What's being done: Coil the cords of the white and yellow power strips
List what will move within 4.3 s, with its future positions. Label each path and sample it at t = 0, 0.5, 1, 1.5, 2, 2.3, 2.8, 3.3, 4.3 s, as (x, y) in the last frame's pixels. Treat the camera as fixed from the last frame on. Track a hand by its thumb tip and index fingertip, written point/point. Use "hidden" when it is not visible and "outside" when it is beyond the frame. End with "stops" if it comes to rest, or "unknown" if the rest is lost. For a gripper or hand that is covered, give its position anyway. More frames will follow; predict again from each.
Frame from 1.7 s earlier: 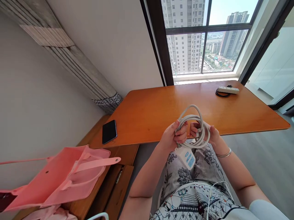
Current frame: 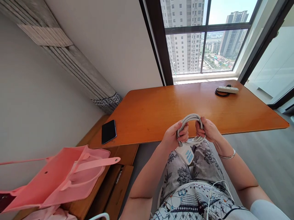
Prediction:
white power strip with grey cord: (186, 153) (184, 149) (178, 150) (189, 137) (192, 135) (191, 134) (192, 128) (196, 126) (202, 129)
left hand: (184, 120)/(188, 126) (182, 118)/(188, 122) (184, 133)/(189, 128) (183, 120)/(179, 118) (187, 121)/(188, 120) (185, 122)/(186, 120) (182, 120)/(182, 120) (185, 123)/(183, 124) (185, 116)/(185, 124)
right hand: (202, 116)/(197, 128) (202, 117)/(195, 122) (212, 111)/(205, 111) (205, 117)/(199, 116) (207, 116)/(199, 117) (204, 117)/(200, 116) (200, 134)/(198, 120) (198, 128)/(197, 124) (205, 125)/(205, 125)

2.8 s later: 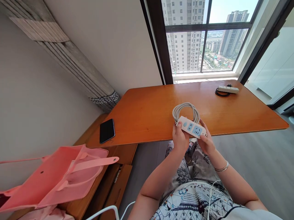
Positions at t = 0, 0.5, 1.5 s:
white power strip with grey cord: (192, 128) (196, 126) (202, 129)
left hand: (182, 120)/(182, 119) (185, 123)/(182, 124) (186, 115)/(185, 124)
right hand: (201, 134)/(198, 120) (198, 128)/(197, 123) (205, 125)/(205, 125)

